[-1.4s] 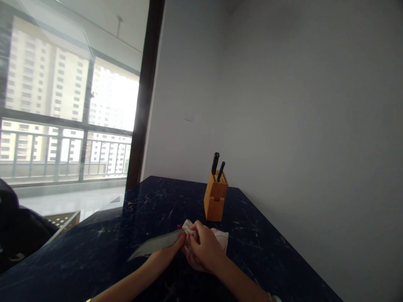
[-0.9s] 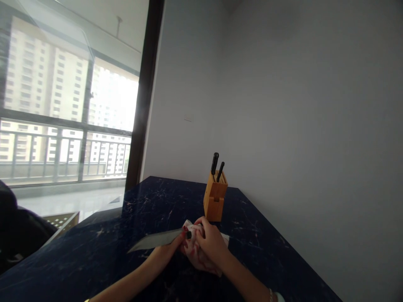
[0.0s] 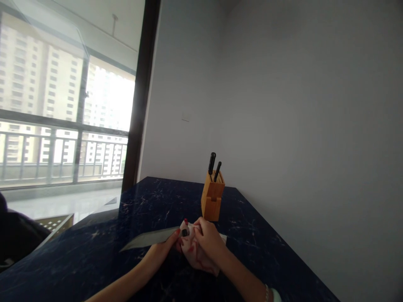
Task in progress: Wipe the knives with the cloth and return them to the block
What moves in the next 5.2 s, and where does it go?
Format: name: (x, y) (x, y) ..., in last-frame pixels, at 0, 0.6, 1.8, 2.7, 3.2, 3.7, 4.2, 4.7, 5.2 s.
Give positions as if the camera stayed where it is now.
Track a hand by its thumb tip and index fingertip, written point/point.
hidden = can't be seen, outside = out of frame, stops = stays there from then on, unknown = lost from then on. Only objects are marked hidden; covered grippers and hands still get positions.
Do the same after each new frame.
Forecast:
large knife with steel and black handle: (161, 236) (160, 234) (177, 217) (168, 224) (170, 226) stops
left hand: (179, 228)/(181, 245) (177, 226)/(180, 244) (182, 227)/(173, 216) (173, 221)/(175, 224) (179, 225)/(184, 227) (179, 226)/(184, 229) (178, 226)/(182, 228) stops
right hand: (198, 227)/(194, 229) (200, 225)/(196, 227) (191, 232)/(189, 225) (195, 232)/(199, 228) stops

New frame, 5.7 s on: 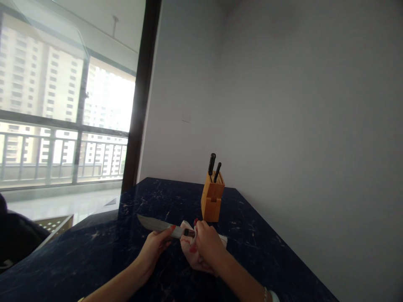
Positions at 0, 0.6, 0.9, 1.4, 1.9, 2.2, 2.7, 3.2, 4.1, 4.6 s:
large knife with steel and black handle: (169, 228) (170, 227) (166, 218) (165, 220) (173, 224) (174, 226) (173, 224) (177, 225) (249, 164) (246, 164)
pale pink cloth with red patterns: (196, 253) (199, 253) (202, 251) (204, 247) stops
left hand: (175, 227)/(177, 229) (176, 225)/(177, 227) (169, 215)/(167, 218) (167, 218)/(167, 217) (171, 219)/(172, 221) (172, 222)/(173, 223) (171, 222)/(173, 222) (175, 224)/(176, 221) (178, 223)/(182, 237) (177, 223)/(181, 238)
right hand: (199, 233)/(195, 229) (203, 232)/(199, 232) (201, 233)/(200, 227) (208, 207)/(225, 196) (208, 201)/(225, 190) (207, 206)/(224, 192) (207, 207)/(227, 195) (193, 239)/(189, 220) (270, 146)/(265, 151) (261, 147)/(260, 152)

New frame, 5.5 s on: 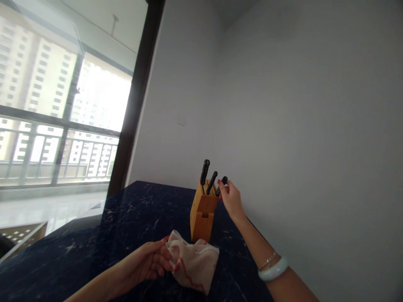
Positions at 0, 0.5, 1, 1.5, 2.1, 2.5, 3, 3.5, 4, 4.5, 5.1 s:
left hand: (168, 235)/(171, 256) (171, 238)/(173, 259) (171, 238)/(172, 260) (171, 240)/(173, 261) (171, 238)/(172, 259) (172, 242)/(172, 262) (171, 240)/(173, 260) (171, 238)/(173, 257) (169, 239)/(173, 251) (166, 237)/(171, 244) (167, 238)/(172, 245)
right hand: (220, 183)/(219, 186) (223, 187)/(225, 181) (212, 171)/(218, 177) (212, 172)/(217, 176) (226, 186)/(221, 184) (219, 185)/(218, 185) (220, 189)/(216, 191) (227, 194)/(226, 195) (209, 206)/(219, 204) unknown

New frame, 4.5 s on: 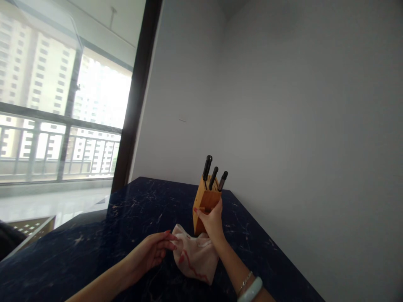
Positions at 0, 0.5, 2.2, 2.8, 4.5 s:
left hand: (171, 231)/(175, 238) (171, 232)/(176, 239) (176, 237)/(172, 229) (169, 235)/(166, 227) (164, 233)/(163, 229)

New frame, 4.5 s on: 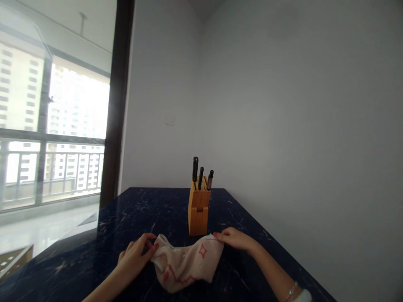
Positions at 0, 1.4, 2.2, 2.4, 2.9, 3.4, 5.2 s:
pale pink cloth with red patterns: (187, 263) (188, 253) (192, 250) (192, 250) (193, 251) (199, 247) (205, 249)
left hand: (156, 244)/(156, 239) (164, 232)/(159, 239) (161, 234)/(164, 229) (159, 241)/(165, 243) (164, 249)/(175, 236) (175, 245)/(177, 245) (167, 252)/(179, 250)
right hand: (216, 235)/(221, 245) (218, 233)/(217, 230) (229, 245)/(228, 244) (225, 240)/(221, 235) (220, 239)/(219, 239) (223, 228)/(224, 232) (236, 233)/(237, 235)

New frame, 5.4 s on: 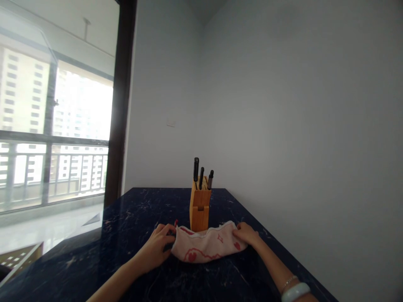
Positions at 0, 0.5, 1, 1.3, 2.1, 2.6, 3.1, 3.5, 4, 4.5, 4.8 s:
left hand: (170, 249)/(180, 248) (166, 252)/(180, 244) (191, 256)/(202, 242) (184, 234)/(186, 241) (184, 235)/(187, 236) (173, 243)/(178, 246) (174, 250)/(175, 235) (169, 253)/(169, 233) (188, 248)/(195, 239) (210, 263)/(213, 254) (204, 267)/(213, 253)
right hand: (236, 232)/(237, 233) (224, 220)/(225, 223) (200, 231)/(202, 235) (204, 232)/(204, 233) (201, 234)/(205, 238) (192, 230)/(193, 234) (179, 223)/(182, 235) (222, 227)/(223, 229) (240, 234)/(244, 237) (239, 236)/(244, 238) (226, 217)/(229, 222)

